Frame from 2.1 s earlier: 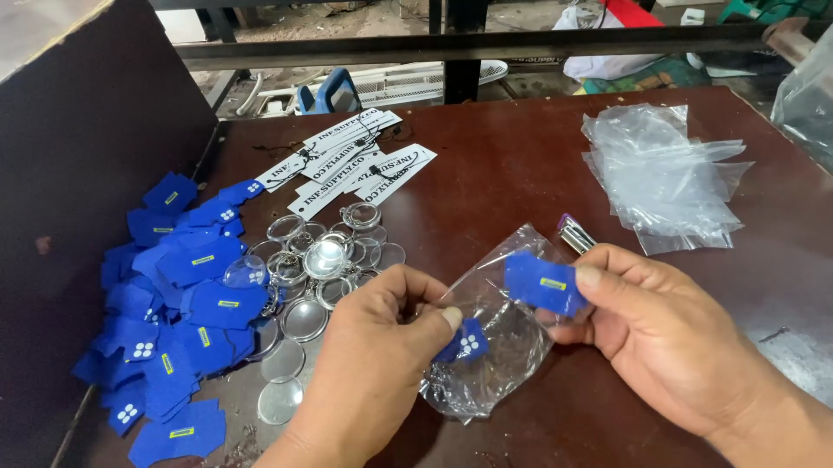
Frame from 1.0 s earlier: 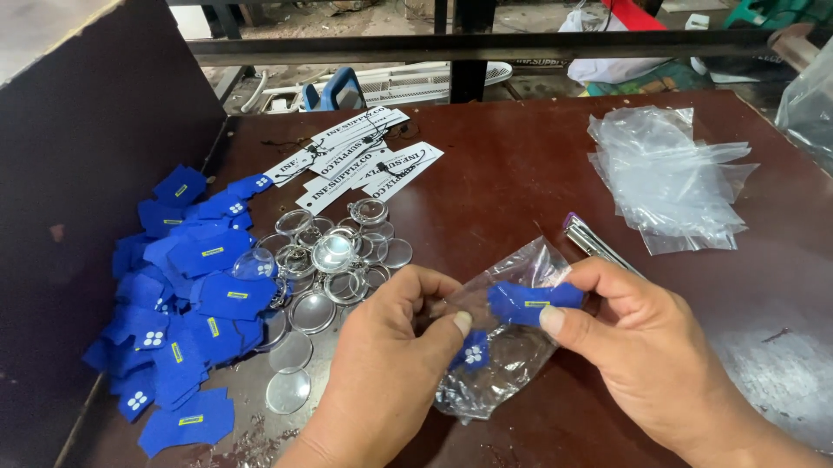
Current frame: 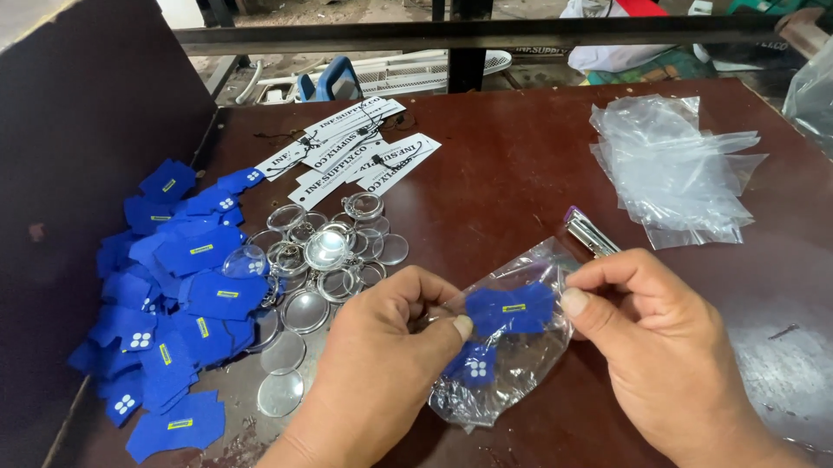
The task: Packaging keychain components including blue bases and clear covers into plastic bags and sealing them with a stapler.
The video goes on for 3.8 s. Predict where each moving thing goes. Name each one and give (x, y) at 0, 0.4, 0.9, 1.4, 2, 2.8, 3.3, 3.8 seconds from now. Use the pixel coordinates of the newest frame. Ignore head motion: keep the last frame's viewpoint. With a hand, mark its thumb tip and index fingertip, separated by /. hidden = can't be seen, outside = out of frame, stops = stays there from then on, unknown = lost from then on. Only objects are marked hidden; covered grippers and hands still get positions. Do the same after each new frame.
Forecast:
clear plastic bag: (502, 338) (496, 353) (495, 399) (477, 358) (467, 335) (469, 340) (486, 316) (469, 363)
blue base with yellow label: (512, 309) (503, 313) (502, 355) (479, 309) (471, 270) (477, 295) (496, 275) (469, 352)
blue base with white dots: (472, 367) (469, 367) (470, 422) (458, 391) (458, 370) (455, 382) (471, 357) (451, 396)
left hand: (462, 324)/(469, 319) (457, 328)/(461, 325) (482, 339)/(485, 348) (467, 300)/(467, 320) (446, 277)/(476, 281) (454, 295)/(467, 311) (457, 319)/(465, 302) (463, 308)/(470, 305)
right hand: (567, 299)/(569, 291) (537, 330)/(527, 326) (526, 349)/(501, 343) (514, 318)/(501, 316) (493, 318)/(476, 265) (507, 314)/(493, 286) (516, 291)/(507, 247) (523, 320)/(471, 348)

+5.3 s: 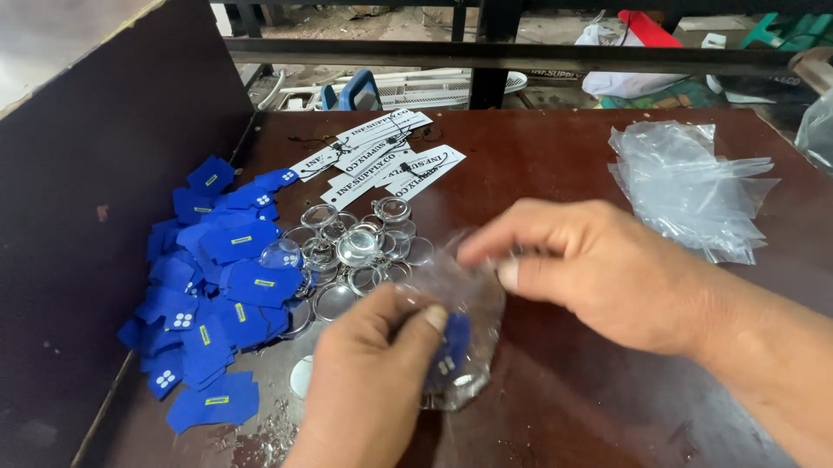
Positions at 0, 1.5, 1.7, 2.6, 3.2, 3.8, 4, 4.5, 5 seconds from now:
clear plastic bag: (458, 325) (307, 241) (339, 274) (431, 308) (441, 326) (450, 334) (446, 335) (443, 343) (431, 333)
blue base with yellow label: (453, 338) (323, 273) (349, 290) (420, 337) (418, 353) (422, 361) (421, 360) (424, 356) (411, 350)
blue base with white dots: (445, 365) (339, 289) (357, 314) (411, 362) (405, 378) (407, 387) (406, 386) (410, 381) (400, 375)
clear round cover: hidden (426, 322) (433, 317) (484, 329) (548, 267) (499, 266) (480, 284) (467, 303) (458, 292)
left hand: (440, 316)/(455, 306) (293, 239)/(290, 257) (328, 259)/(325, 272) (413, 303)/(405, 314) (415, 298)/(411, 331) (431, 310)/(417, 340) (430, 303)/(419, 338) (422, 300)/(436, 316) (410, 285)/(429, 308)
right hand: (499, 274)/(460, 259) (423, 329)/(435, 315) (431, 326)/(431, 298) (475, 345)/(499, 327) (562, 266)/(571, 256) (518, 266)/(527, 261) (493, 279)/(495, 279) (480, 298)/(470, 294) (450, 347)/(432, 276)

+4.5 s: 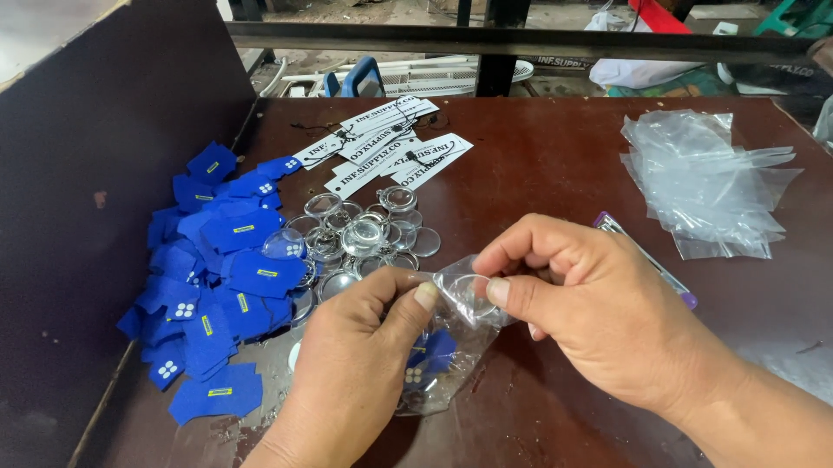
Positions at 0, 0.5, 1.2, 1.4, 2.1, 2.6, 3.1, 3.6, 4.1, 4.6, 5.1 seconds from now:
clear plastic bag: (449, 335) (438, 326) (469, 284) (466, 282) (449, 276) (423, 262) (457, 291) (452, 294) stops
blue base with yellow label: (429, 348) (417, 343) (437, 315) (436, 314) (429, 312) (413, 303) (430, 331) stops
blue base with white dots: (415, 374) (405, 368) hidden hidden (446, 328) (431, 321) hidden hidden hidden hidden hidden
left hand: (428, 292)/(442, 308) (415, 276)/(435, 300) (445, 334)/(448, 311) (443, 330)/(445, 311) (430, 328)/(443, 313) (426, 305)/(438, 299) (425, 336)/(444, 331) (424, 342)/(442, 330) stops
right hand: (488, 290)/(477, 286) (458, 340)/(439, 267) (505, 239)/(486, 228) (492, 226)/(488, 218) (481, 224)/(476, 224) (499, 222)/(480, 199) (432, 272)/(403, 239) (431, 271)/(414, 239) (448, 275)/(443, 263) (436, 264)/(431, 267) (435, 270)/(435, 271)

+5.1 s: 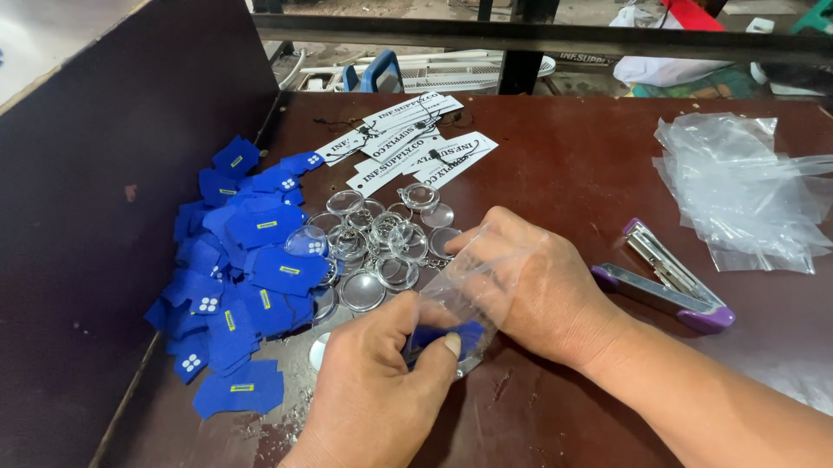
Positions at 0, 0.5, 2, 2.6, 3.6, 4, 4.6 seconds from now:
clear plastic bag: (471, 299) (467, 297) (460, 305) (443, 276) (461, 299) (462, 306) (461, 307)
blue base with yellow label: (448, 335) (450, 335) (447, 334) (452, 319) (447, 341) (449, 350) (448, 349)
blue base with white dots: hidden hidden hidden (447, 344) (434, 361) (432, 368) (430, 369)
clear round keychain with ring: (446, 243) (449, 242) (454, 243) (506, 203) (559, 233) (532, 278) (501, 288)
left hand: (443, 344)/(459, 333) (447, 344)/(460, 331) (446, 341)/(459, 333) (428, 296)/(449, 277) (443, 283)/(450, 299) (451, 292)/(442, 315) (446, 294)/(445, 312)
right hand: (458, 273)/(457, 273) (461, 274)/(464, 274) (477, 238)/(475, 248) (535, 198)/(522, 208) (586, 250)/(568, 251) (548, 272)/(541, 254) (520, 284)/(541, 304)

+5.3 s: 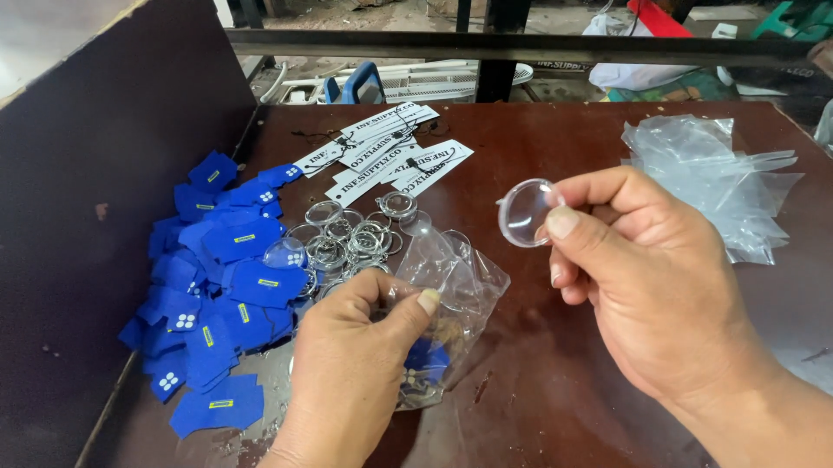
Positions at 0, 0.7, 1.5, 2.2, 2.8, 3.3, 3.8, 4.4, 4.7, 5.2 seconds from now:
clear plastic bag: (445, 312) (435, 338) (438, 324) (436, 338) (450, 329) (446, 315) (454, 316) (461, 333) stops
clear round keychain with ring: (530, 213) (466, 325) (495, 310) (519, 332) (532, 355) (539, 343) (515, 243) (479, 283) (476, 282) (462, 334)
left hand: (430, 296)/(419, 321) (433, 294)/(445, 311) (429, 300)/(441, 308) (435, 298)/(437, 303) (430, 299)/(450, 287) (430, 286)/(429, 301) (433, 289)/(427, 307) (438, 294)/(442, 313) (438, 293)/(453, 297) (437, 298)/(449, 289)
right hand: (553, 215)/(552, 205) (476, 297)/(447, 297) (508, 276)/(472, 286) (514, 303)/(471, 325) (533, 316)/(473, 344) (541, 309)/(486, 339) (531, 223)/(506, 219) (491, 263)/(487, 271) (488, 262)/(477, 257) (526, 262)/(459, 246)

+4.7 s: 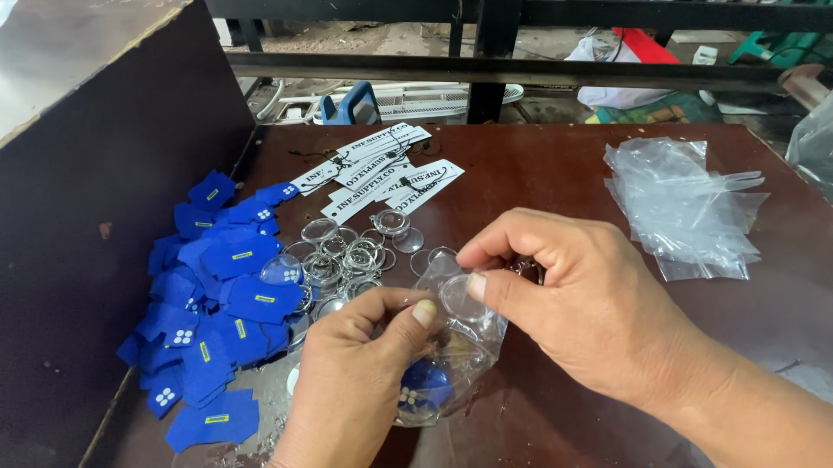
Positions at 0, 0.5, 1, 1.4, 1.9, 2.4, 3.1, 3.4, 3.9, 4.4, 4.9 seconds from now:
clear plastic bag: (453, 344) (451, 341) (432, 320) (429, 279) (439, 270) (504, 269) (514, 319) (512, 324) (517, 326) (504, 328) (505, 331)
blue base with yellow label: (427, 378) (427, 377) (424, 364) (424, 320) (454, 308) (508, 307) (519, 350) (519, 353) (523, 358) (510, 360) (512, 363)
blue base with white dots: (410, 396) (411, 394) (417, 380) (431, 340) (467, 322) (522, 323) (535, 362) (537, 366) (540, 372) (528, 371) (529, 377)
clear round keychain with ring: (466, 298) (454, 349) (437, 348) (441, 308) (446, 292) (500, 298) (511, 333) (512, 336) (517, 340) (504, 341) (507, 344)
left hand: (431, 308)/(445, 312) (429, 313)/(441, 305) (405, 294)/(415, 292) (419, 337)/(422, 293) (411, 288)/(422, 311) (441, 276)/(430, 251) (483, 278)/(500, 295) (490, 282)/(499, 297) (499, 285)/(504, 290) (476, 272)/(479, 284) (478, 287)/(476, 287)
right hand: (477, 279)/(467, 273) (513, 278)/(449, 264) (464, 281)/(458, 287) (464, 232)/(458, 232) (490, 219)/(475, 191) (531, 252)/(521, 264) (541, 280)/(527, 291) (543, 285)/(522, 274) (542, 273)/(527, 281) (529, 311)/(517, 282) (536, 301)/(530, 281)

